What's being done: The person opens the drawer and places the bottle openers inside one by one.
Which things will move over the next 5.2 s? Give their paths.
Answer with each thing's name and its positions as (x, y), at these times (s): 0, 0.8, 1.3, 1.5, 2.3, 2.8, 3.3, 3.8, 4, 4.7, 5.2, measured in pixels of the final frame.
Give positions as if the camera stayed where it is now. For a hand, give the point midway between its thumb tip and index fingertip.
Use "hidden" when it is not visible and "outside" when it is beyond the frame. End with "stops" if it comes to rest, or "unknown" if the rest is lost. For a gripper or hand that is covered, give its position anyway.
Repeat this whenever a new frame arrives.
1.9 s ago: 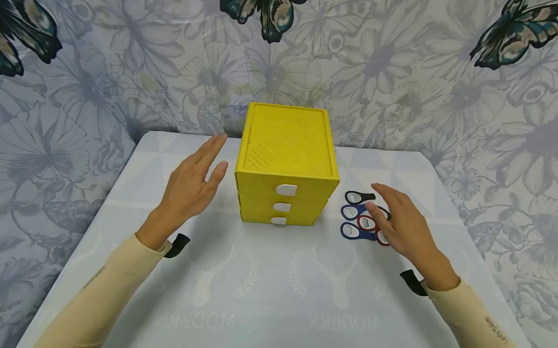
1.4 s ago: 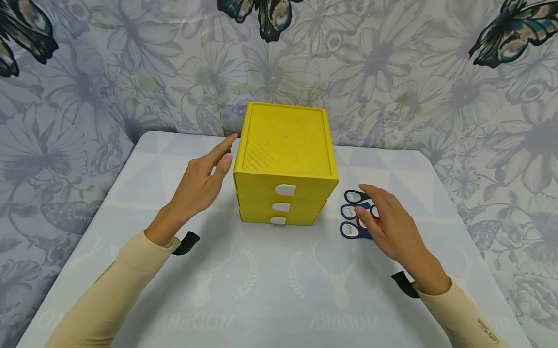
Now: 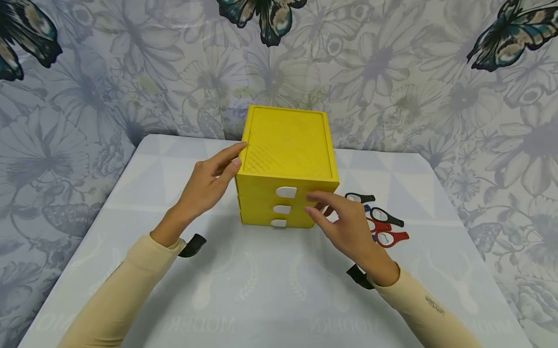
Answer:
yellow drawer with white handle: (287, 189) (287, 189) (287, 189) (286, 191) (287, 198) (285, 205) (284, 211) (283, 217) stops
right hand: (307, 206) (296, 199) (295, 195) (294, 197) (295, 213) (294, 223) (293, 237) (292, 252) (293, 256) (299, 263) (321, 281)

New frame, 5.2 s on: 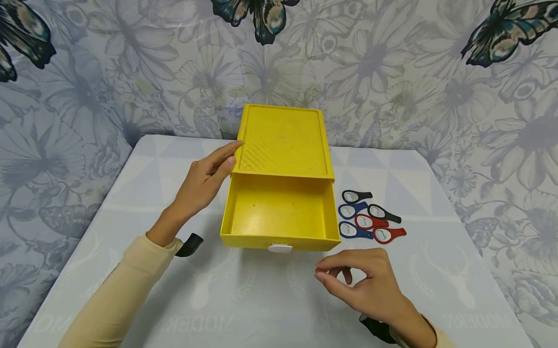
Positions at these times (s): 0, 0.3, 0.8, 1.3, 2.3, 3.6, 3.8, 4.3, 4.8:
red bottle opener: (389, 234) (389, 234) (389, 234) (389, 234) (389, 234) (388, 232) (389, 231) (387, 225) (383, 218)
right hand: (317, 277) (332, 275) (354, 254) (367, 249) (393, 239) (395, 238) (396, 237) (395, 232) (393, 224)

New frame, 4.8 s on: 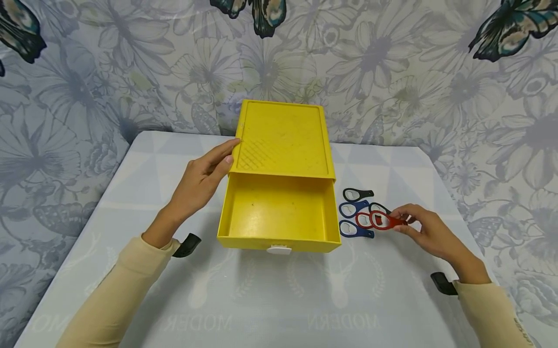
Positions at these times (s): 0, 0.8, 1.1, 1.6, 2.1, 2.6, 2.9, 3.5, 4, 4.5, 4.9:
red bottle opener: (386, 220) (376, 211) (371, 207) (364, 202) (351, 200) (319, 203) (303, 202) (276, 203) (261, 210) (256, 219) (255, 221)
right hand: (395, 224) (385, 216) (381, 212) (376, 209) (364, 205) (334, 204) (319, 203) (289, 204) (272, 213) (265, 219) (279, 213)

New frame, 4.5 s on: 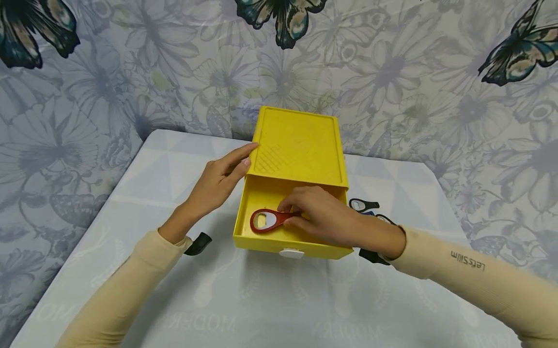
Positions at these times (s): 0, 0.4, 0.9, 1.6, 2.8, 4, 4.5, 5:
right hand: (281, 221) (296, 216) (313, 211) (341, 205) (367, 193) (366, 200) stops

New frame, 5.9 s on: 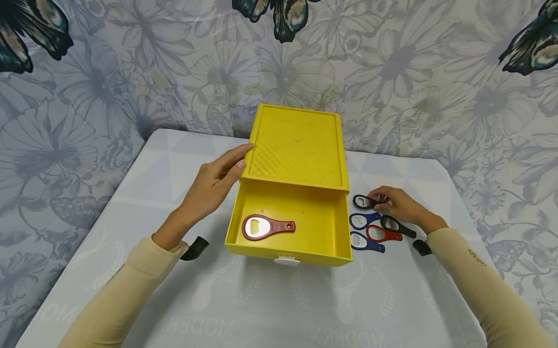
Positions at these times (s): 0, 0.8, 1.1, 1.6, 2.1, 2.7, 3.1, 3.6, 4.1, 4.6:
black bottle opener: (368, 202) (373, 191) (371, 187) (370, 180) (372, 177) (371, 177) (366, 178) (349, 187) (332, 196) (308, 208)
right hand: (373, 203) (380, 192) (377, 189) (377, 182) (381, 179) (380, 179) (375, 180) (358, 188) (343, 197) (319, 208)

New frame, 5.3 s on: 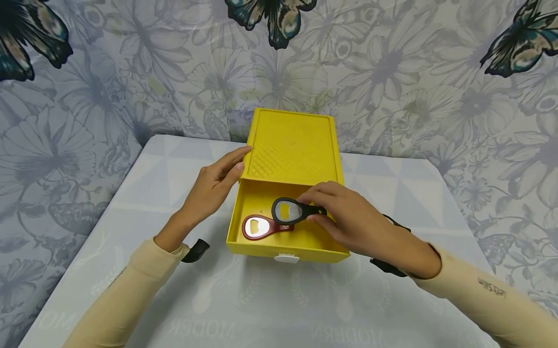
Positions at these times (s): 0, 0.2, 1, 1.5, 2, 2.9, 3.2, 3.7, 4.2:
yellow drawer with white handle: (288, 226) (288, 226) (288, 226) (288, 226) (288, 226) (288, 226) (289, 226) (289, 216) (290, 204)
right hand: (303, 214) (305, 213) (308, 214) (314, 236) (313, 277) (299, 274) (297, 269) (297, 249) (299, 224)

